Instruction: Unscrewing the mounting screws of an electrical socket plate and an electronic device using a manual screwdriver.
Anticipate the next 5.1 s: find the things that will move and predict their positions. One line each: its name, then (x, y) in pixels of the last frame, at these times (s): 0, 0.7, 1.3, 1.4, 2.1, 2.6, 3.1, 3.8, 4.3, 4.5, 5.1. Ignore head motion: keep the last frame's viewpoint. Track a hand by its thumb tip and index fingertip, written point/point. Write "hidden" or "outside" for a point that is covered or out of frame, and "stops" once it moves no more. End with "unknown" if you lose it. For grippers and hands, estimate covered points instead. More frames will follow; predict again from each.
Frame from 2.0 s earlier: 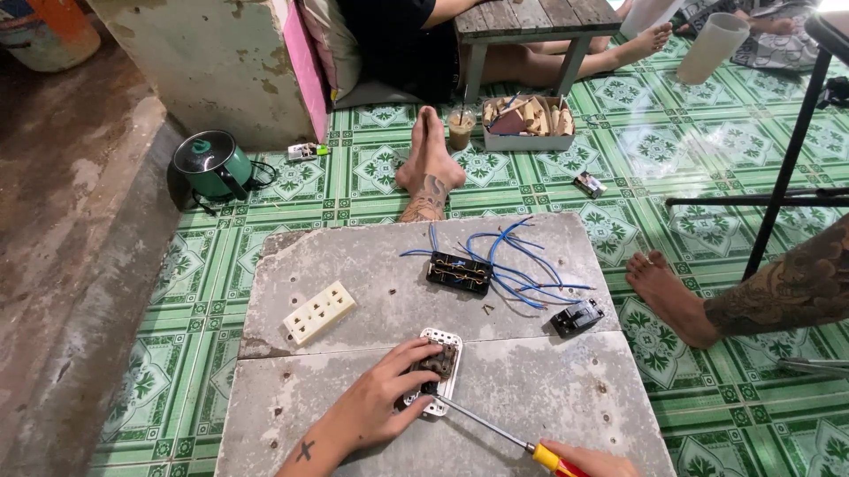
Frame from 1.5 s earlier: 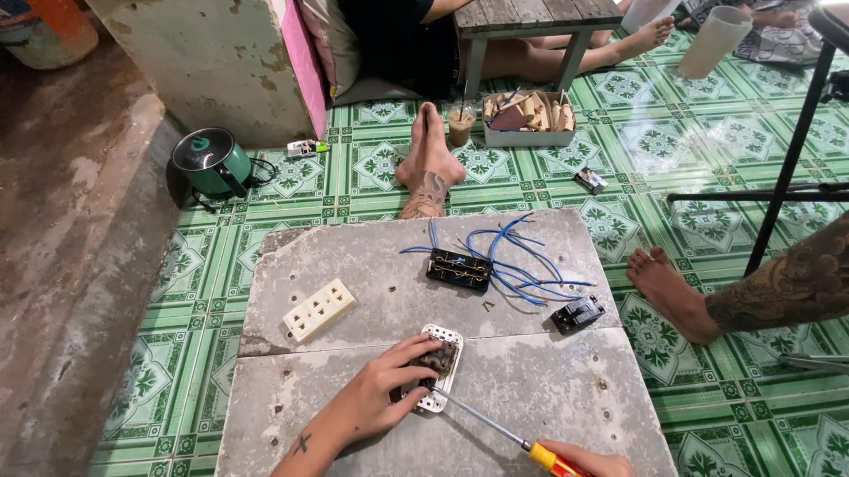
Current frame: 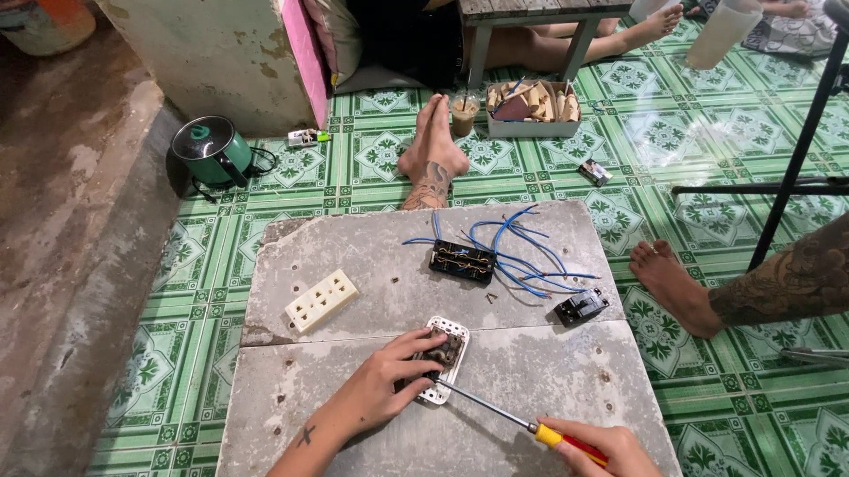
red and yellow screwdriver: (533, 428) (535, 417) (511, 389) (507, 390) (508, 387) (510, 388) (499, 391) (505, 389) (509, 388) (504, 388) (502, 393)
left hand: (433, 381)/(446, 370) (432, 375)/(444, 364) (429, 381)/(434, 372) stops
right hand: (558, 446)/(539, 426) (557, 441)/(560, 404) (541, 421)/(580, 384) (534, 402)/(564, 386) (553, 407)/(587, 371) (568, 404)/(576, 368) (553, 427)/(591, 380) (600, 388)/(567, 381) (610, 388)/(580, 389) (591, 424)/(590, 372) (554, 421)/(577, 390)

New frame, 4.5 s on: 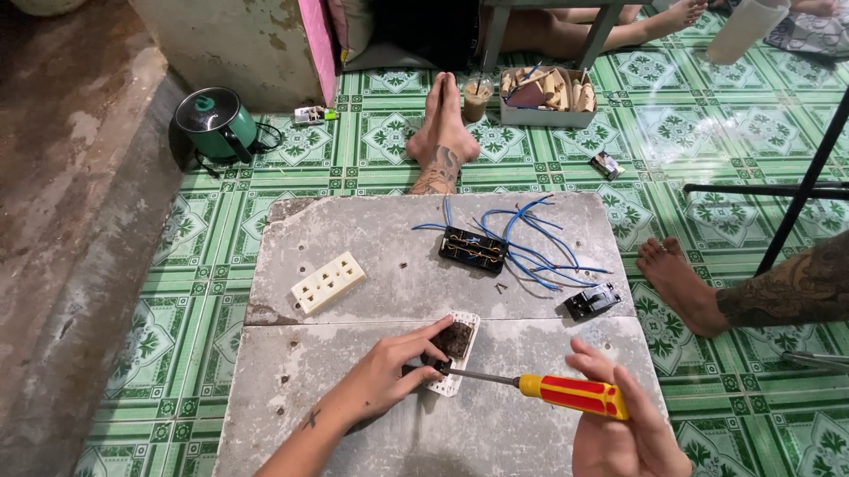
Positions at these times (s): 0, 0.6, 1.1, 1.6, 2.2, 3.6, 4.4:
right hand: (615, 425)/(618, 372) (577, 421)/(605, 390) (606, 429)/(608, 381) (596, 405)/(613, 370) (590, 417)/(608, 380) (584, 436)/(598, 406) (633, 454)/(627, 391)

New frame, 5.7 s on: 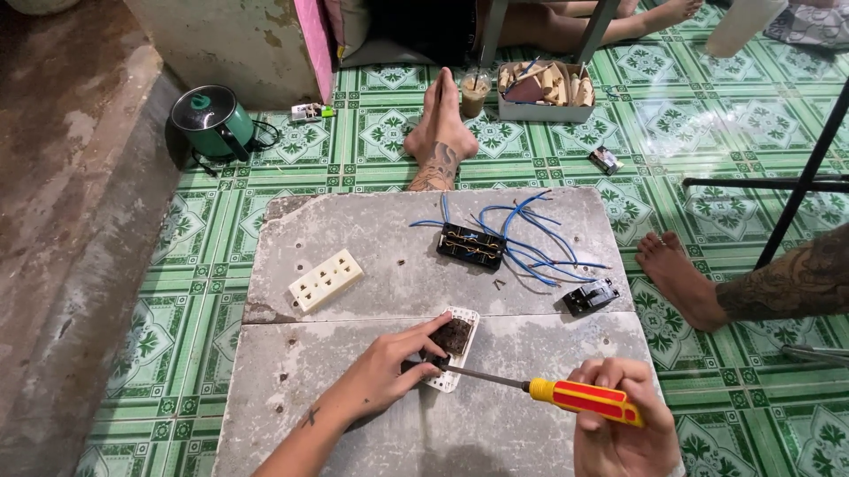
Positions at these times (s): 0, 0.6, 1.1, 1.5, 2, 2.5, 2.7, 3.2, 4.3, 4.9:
red and yellow screwdriver: (535, 388) (537, 386) (538, 387) (539, 383) (541, 378) (550, 378) (551, 371) (618, 414) (618, 420) (622, 415)
left hand: (437, 368)/(441, 365) (436, 369)/(442, 366) (439, 369)/(443, 364) (438, 370)/(442, 364) (437, 370)/(443, 365) (438, 370)/(444, 365) (440, 370)/(444, 365) (449, 377)/(459, 362) (467, 327)/(485, 329) (390, 288)/(399, 275)
right hand: (580, 419)/(633, 388) (592, 422)/(654, 379) (648, 453)/(643, 361) (616, 413)/(654, 379) (607, 396)/(660, 371) (594, 379)/(647, 348) (601, 375)/(640, 348) (681, 400)/(738, 381) (663, 393)/(683, 373) (667, 381)/(685, 360)

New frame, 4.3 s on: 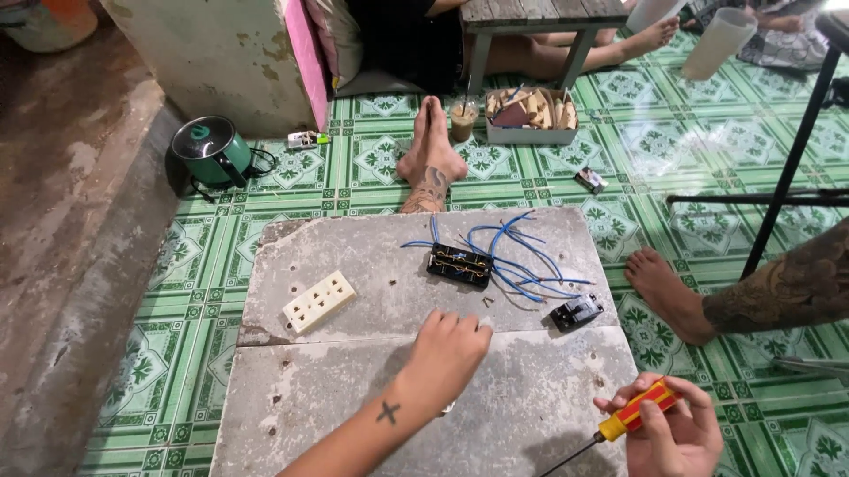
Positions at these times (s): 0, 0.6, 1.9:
red and yellow screwdriver: (604, 433) (609, 428) (576, 452)
white socket plate with dark mechanism: hidden (438, 368) (444, 412)
left hand: (456, 344)/(474, 347) (382, 308)/(390, 295) (440, 439)/(448, 376)
right hand: (645, 405)/(663, 384) (650, 393)/(667, 371) (617, 472)/(669, 461)

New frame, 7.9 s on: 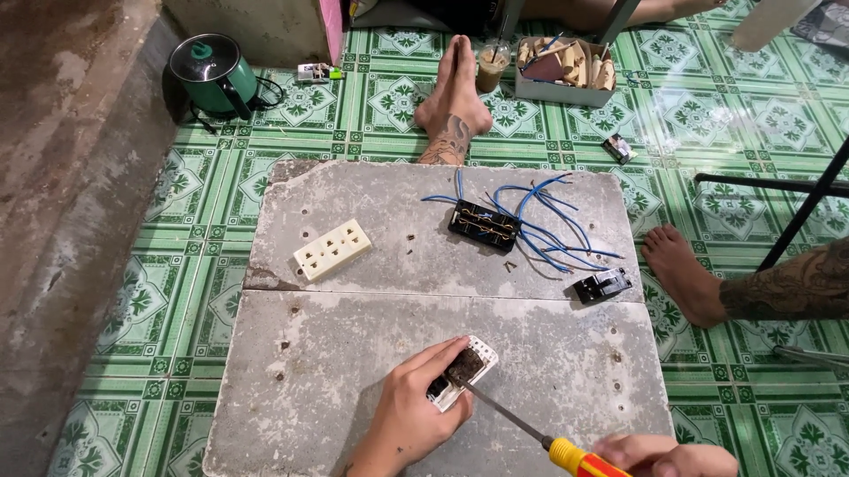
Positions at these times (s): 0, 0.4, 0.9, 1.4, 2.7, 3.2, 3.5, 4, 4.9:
red and yellow screwdriver: (552, 445) (557, 445) (555, 441) (559, 432) (561, 439) (564, 438) (572, 431) (533, 394) (513, 390)
white socket plate with dark mechanism: (459, 372) (459, 374) (458, 373) (458, 373) (458, 374) (458, 374) (459, 375) (414, 348) (403, 341)
left hand: (468, 393)/(468, 338) (467, 393)/(468, 339) (468, 392)/(468, 339) (467, 393)/(468, 340) (467, 394)/(468, 340) (467, 393)/(468, 339) (466, 394)/(464, 340) (419, 370)/(409, 318) (410, 362)/(405, 314)
right hand: outside/(653, 473) outside/(643, 470) outside/(648, 472) outside/(641, 462) outside/(635, 466) outside/(652, 456) outside/(676, 452) (627, 427)/(633, 397) (568, 414)/(559, 393)

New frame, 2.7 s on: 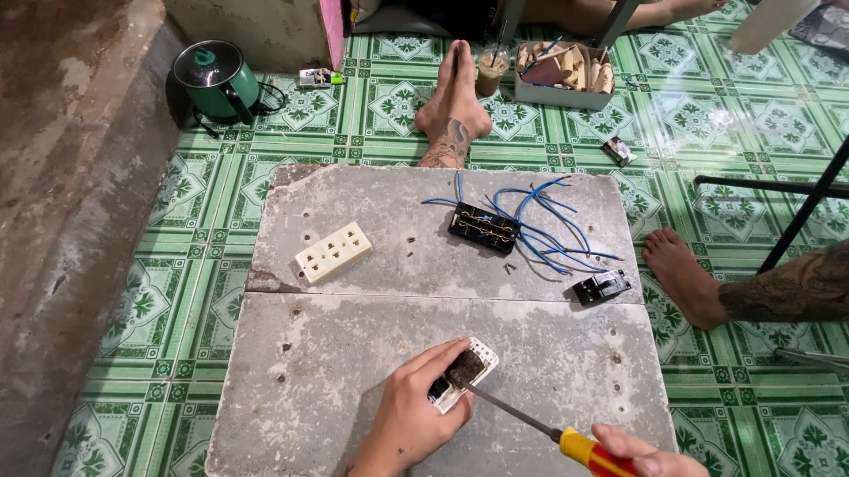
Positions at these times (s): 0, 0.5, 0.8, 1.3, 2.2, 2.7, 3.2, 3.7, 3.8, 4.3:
red and yellow screwdriver: (562, 439) (566, 438) (573, 431) (534, 393) (515, 390) (550, 380) (528, 394) (516, 404) stops
white socket plate with dark mechanism: (460, 374) (460, 373) (461, 374) (416, 348) (406, 341) stops
left hand: (469, 393)/(470, 340) (469, 393)/(470, 339) (468, 393)/(466, 340) (421, 370)/(412, 318) (412, 362)/(407, 315) (415, 365)/(412, 321) (418, 359)/(414, 314) (428, 369)/(413, 313) stops
right hand: outside/(636, 465) outside/(653, 456) (652, 476)/(677, 452) (629, 426)/(635, 396) (570, 414)/(561, 393) (596, 421)/(592, 391) (573, 432)/(552, 398) (558, 439)/(540, 412) stops

